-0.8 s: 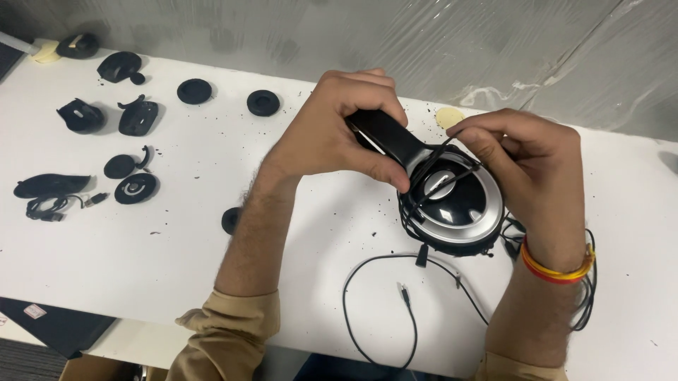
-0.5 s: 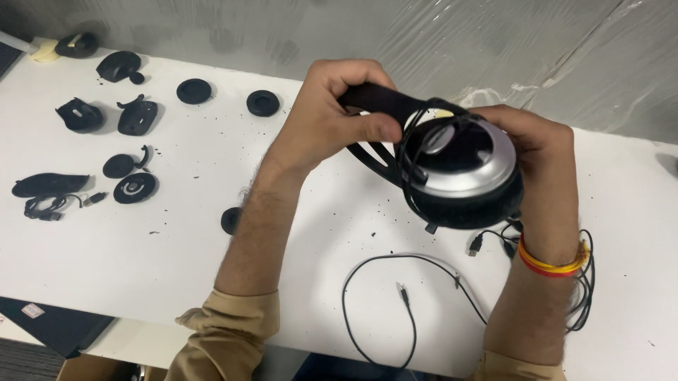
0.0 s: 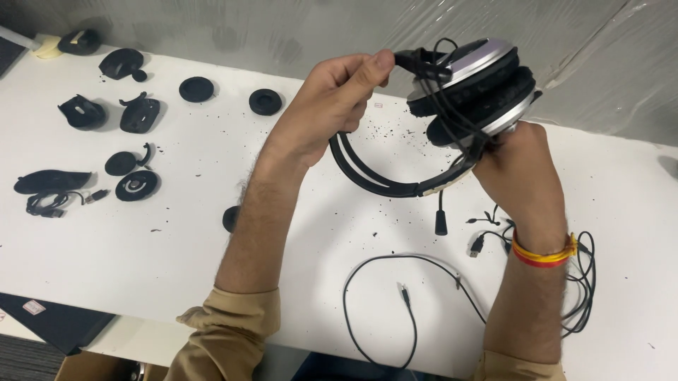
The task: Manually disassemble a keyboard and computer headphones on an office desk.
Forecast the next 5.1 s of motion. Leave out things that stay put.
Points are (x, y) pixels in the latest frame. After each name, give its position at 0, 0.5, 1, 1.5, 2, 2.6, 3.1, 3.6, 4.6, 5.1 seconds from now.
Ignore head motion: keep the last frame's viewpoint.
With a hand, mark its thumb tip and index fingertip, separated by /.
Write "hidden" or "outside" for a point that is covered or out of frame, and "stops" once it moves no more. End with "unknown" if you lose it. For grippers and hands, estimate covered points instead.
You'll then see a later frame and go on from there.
black and silver wired headset: (450, 111) (405, 131) (399, 127) (381, 133) (381, 141) (407, 190) (418, 197) (428, 192) (422, 187) (417, 181)
left hand: (380, 59)/(379, 95) (370, 82)/(370, 105) (363, 84)/(363, 106) (359, 87)/(353, 101) (366, 103)/(357, 108) (408, 158)/(400, 154) (394, 143)/(407, 142) (405, 132)/(416, 134) (402, 125)/(410, 128) (393, 117)/(403, 123)
right hand: (473, 144)/(469, 141) (424, 157)/(418, 153) (423, 162)/(424, 163) (424, 171)/(427, 173) (425, 167)/(423, 162) (423, 162)/(415, 147) (438, 144)/(430, 132) (432, 158)/(423, 153) (438, 160)/(429, 134) (454, 144)/(438, 123)

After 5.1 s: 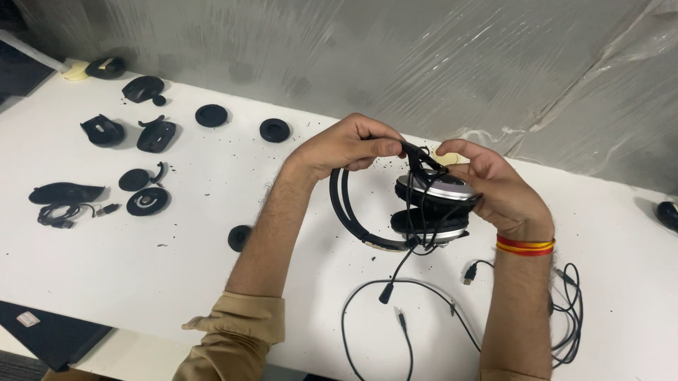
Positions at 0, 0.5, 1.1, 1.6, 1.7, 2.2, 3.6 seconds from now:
black and silver wired headset: (417, 203) (413, 197) (388, 168) (343, 139) (359, 147) (393, 142) (407, 205)
left hand: (397, 145)/(405, 151) (394, 143)/(401, 147) (370, 120)/(370, 126) (338, 104)/(330, 106) (353, 110)/(345, 111) (350, 89)/(357, 84) (394, 140)/(410, 141)
right hand: (450, 172)/(436, 153) (454, 175)/(442, 151) (475, 157)/(458, 158) (611, 217)/(626, 230) (575, 195)/(600, 189) (430, 178)/(424, 182) (458, 179)/(451, 167)

